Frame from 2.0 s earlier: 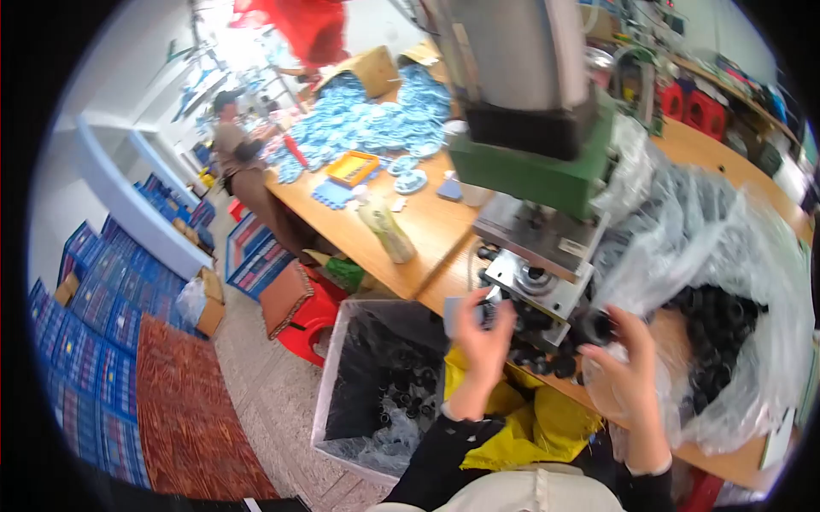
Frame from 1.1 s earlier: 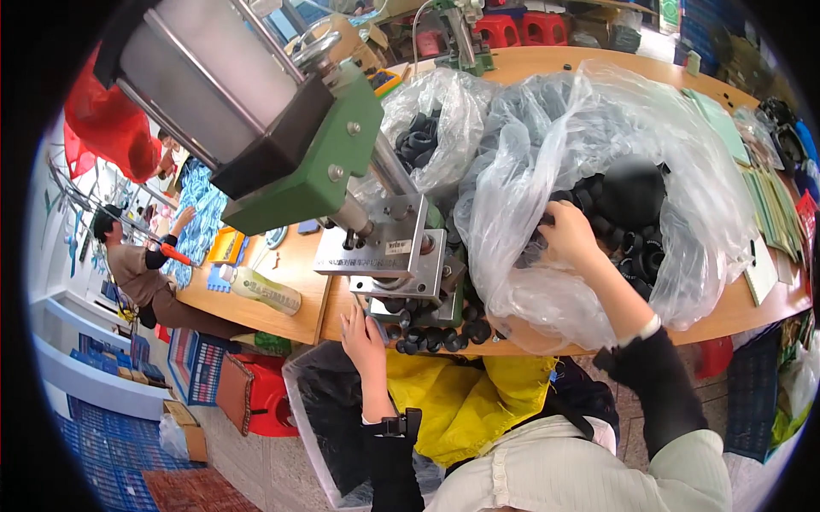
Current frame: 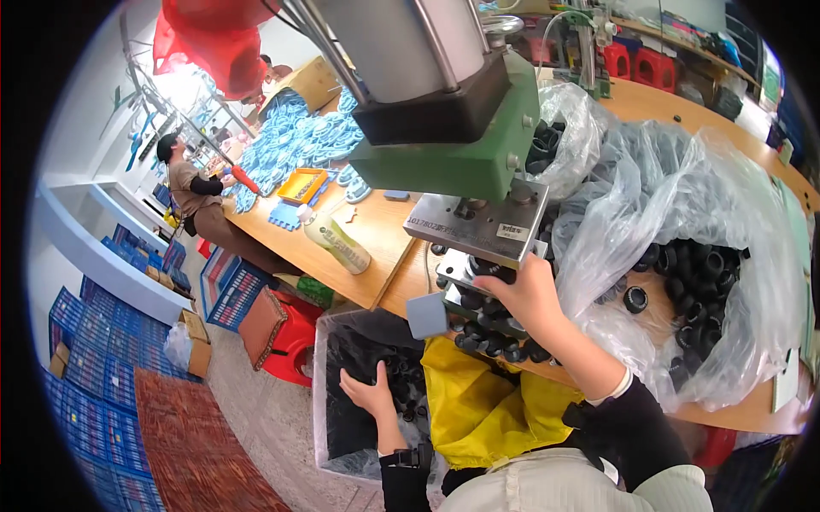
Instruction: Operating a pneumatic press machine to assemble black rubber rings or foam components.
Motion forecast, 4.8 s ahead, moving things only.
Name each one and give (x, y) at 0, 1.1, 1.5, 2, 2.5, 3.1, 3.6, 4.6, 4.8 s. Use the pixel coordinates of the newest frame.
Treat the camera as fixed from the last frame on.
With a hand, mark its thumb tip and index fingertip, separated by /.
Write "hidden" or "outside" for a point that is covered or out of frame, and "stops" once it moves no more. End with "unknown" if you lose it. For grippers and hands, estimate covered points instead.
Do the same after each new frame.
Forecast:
black rubber ring: (491, 269) (489, 259) (465, 285) hidden hidden hidden hidden hidden hidden
black rubber ring: (635, 298) (640, 284) (544, 288) (496, 264) (474, 271) (494, 254) (497, 262) hidden hidden
black rubber ring: hidden hidden hidden hidden hidden (650, 290) (632, 302) (479, 265) (452, 267)
left hand: (379, 363)/(342, 368) (514, 251)/(490, 224) (481, 273)/(457, 266) (409, 320)/(387, 308) (436, 301)/(433, 288) (514, 249)/(493, 220) (510, 260)/(487, 246) (430, 303)/(428, 292) (415, 299)/(412, 287)
right hand: (481, 283)/(495, 252) (642, 300)/(649, 271) (532, 319)/(547, 273) (491, 281)/(507, 256) (625, 263)/(630, 245) (653, 302)/(650, 274) (636, 314)/(634, 289) (498, 294)/(510, 264) (631, 262)/(644, 251)

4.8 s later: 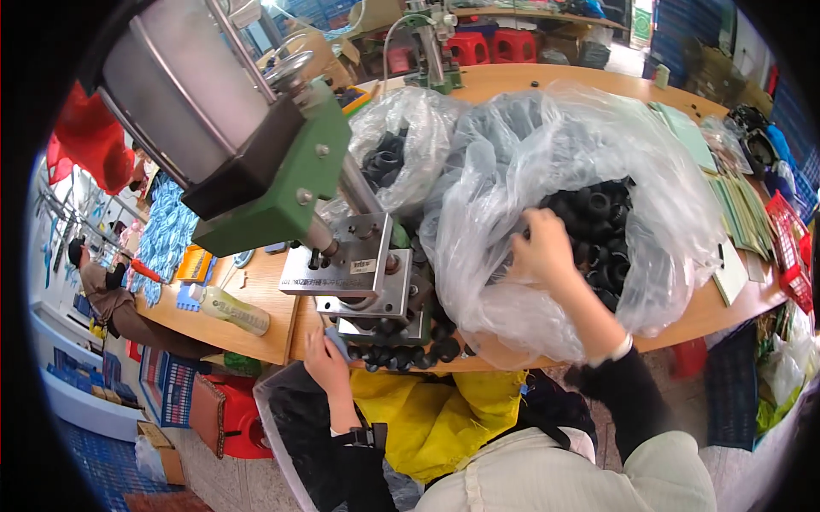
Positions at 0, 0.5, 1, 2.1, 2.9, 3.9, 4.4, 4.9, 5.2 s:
black rubber ring: (351, 298) (330, 349) (310, 403) hidden hidden hidden hidden hidden hidden
black rubber ring: hidden (554, 236) (376, 293) (372, 302) hidden hidden hidden hidden hidden
black rubber ring: hidden hidden (526, 266) (566, 263) (361, 287) (352, 293) (347, 342) hidden hidden
black rubber ring: hidden hidden hidden hidden hidden (546, 240) (389, 304) (357, 287) (357, 291)
left hand: (327, 339)/(322, 329) (368, 270)/(341, 258) (318, 390)/(292, 399) (389, 302)/(353, 282) (304, 407)/(279, 414) (379, 274)/(357, 266) (372, 327)/(339, 326) (333, 344)/(314, 333) (353, 333)/(341, 322)
right hand: (516, 236)/(526, 221) (555, 242)/(557, 217) (382, 315)/(385, 275) (557, 274)/(561, 244) (359, 297)/(369, 266) (538, 250)/(545, 232) (408, 323)/(409, 279) (378, 307)/(377, 277) (537, 263)/(536, 253)

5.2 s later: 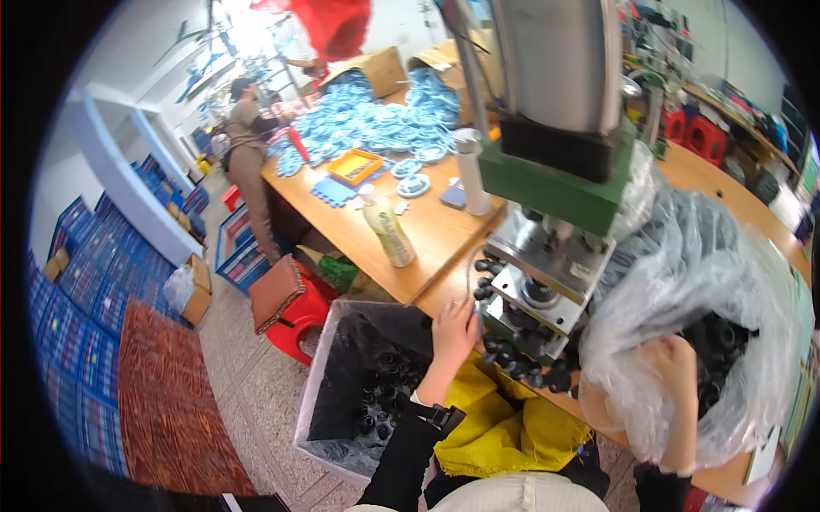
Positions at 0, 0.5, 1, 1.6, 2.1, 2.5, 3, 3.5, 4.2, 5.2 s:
pale green drink bottle: (388, 229) (391, 222) (368, 280) (442, 389) (451, 457) (454, 462) (446, 476) (466, 449) hidden hidden
white bottle cap: (368, 193) (373, 189) (338, 249) (453, 408) outside outside outside outside hidden hidden
left hand: (476, 315)/(471, 300) (413, 226)/(377, 221) (385, 285)/(353, 267) (462, 393)/(427, 361) (449, 465)/(486, 412) (456, 470)/(491, 414) (448, 475)/(484, 433) (460, 472)/(495, 418) (405, 481)/(361, 455) unknown
right hand: (658, 351)/(660, 342) (702, 508)/(703, 487) unknown

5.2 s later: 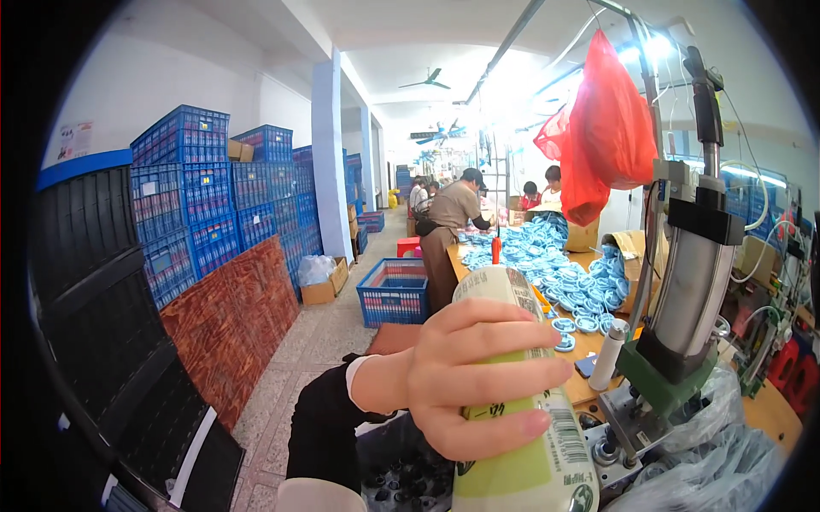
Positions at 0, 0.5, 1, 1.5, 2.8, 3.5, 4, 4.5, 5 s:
pale green drink bottle: (519, 403) (526, 404) (527, 398) (533, 420) outside (546, 500) stops
left hand: (532, 408)/(540, 410) (546, 406)/(558, 411) (547, 401)/(558, 407) (544, 417)/(554, 412) outside/(567, 494) (528, 511)/(567, 475) (524, 509)/(561, 472) stops
right hand: outside outside outside outside outside/(609, 506) (584, 510)/(610, 510) outside/(612, 488) (587, 511)/(607, 502) outside

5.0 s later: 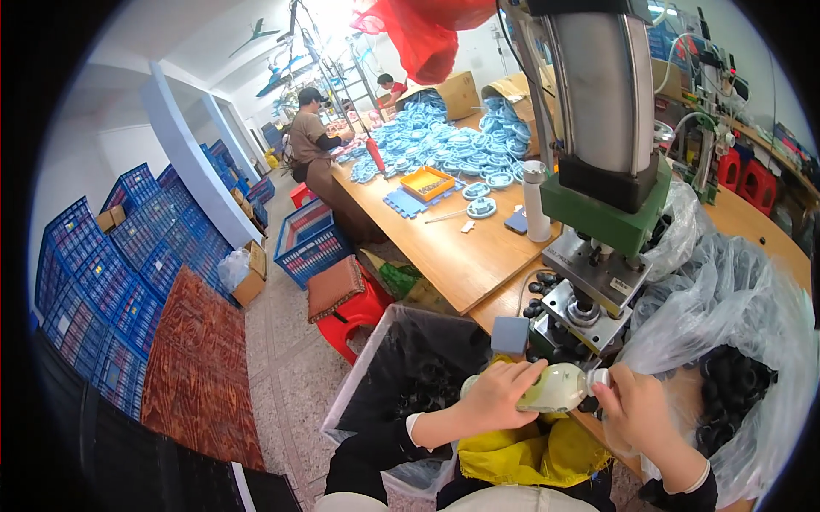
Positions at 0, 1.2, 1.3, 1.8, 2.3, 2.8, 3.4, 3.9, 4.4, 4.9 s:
pale green drink bottle: (545, 388) (449, 254) stops
white bottle cap: (600, 380) (434, 217) stops
black rubber ring: hidden (693, 367) (695, 369) (626, 366) (574, 311) (564, 310) (582, 301) hidden hidden hidden
black rubber ring: hidden hidden hidden hidden hidden hidden (675, 380) (583, 306) (576, 304) (576, 304)
left hand: (534, 409)/(544, 359) (546, 327)/(536, 295) (555, 325)/(545, 291) (589, 305)/(578, 287) (467, 336)/(452, 321) (514, 316)/(513, 302) (606, 299)/(591, 281) (426, 364)/(394, 358) (513, 322)/(514, 309) (560, 320)/(546, 291)
right hand: (596, 394)/(613, 386) (684, 366)/(697, 349) (684, 368)/(697, 352) (614, 379)/(638, 346) (571, 317)/(589, 302) (671, 351)/(673, 340) (662, 400)/(677, 384) (569, 317)/(587, 295) (663, 379)/(667, 372) (664, 369)/(676, 353)

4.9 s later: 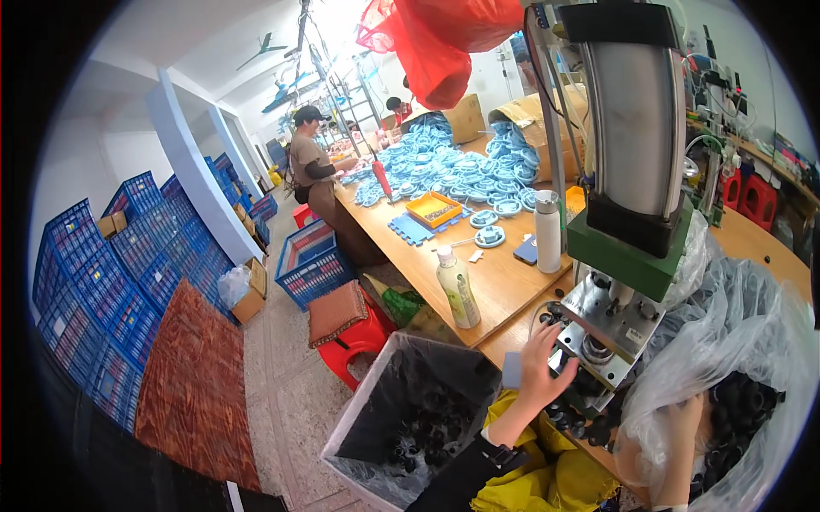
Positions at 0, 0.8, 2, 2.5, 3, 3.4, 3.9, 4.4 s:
black rubber ring: (596, 346) (442, 398) hidden hidden hidden hidden hidden hidden
black rubber ring: hidden (612, 353) hidden (584, 332) hidden hidden hidden hidden
black rubber ring: hidden hidden (683, 494) (713, 436) (586, 355) (550, 338) (567, 339) (589, 340)
black rubber ring: hidden hidden hidden hidden (699, 479) (699, 479) (693, 489) (658, 406)
left hand: (575, 357)/(561, 328) (456, 397)/(430, 393) (516, 354)/(514, 336) (607, 332)/(598, 316) (436, 392)/(400, 387) (513, 355)/(514, 345) (523, 353)/(521, 336) (608, 342)/(591, 324)
right hand: (674, 398)/(685, 382) (601, 363)/(620, 344) (683, 500)/(696, 481) (733, 418)/(728, 409) (586, 355)/(605, 334) (620, 417)/(645, 387) (683, 503)/(693, 493) (644, 432)/(661, 410)

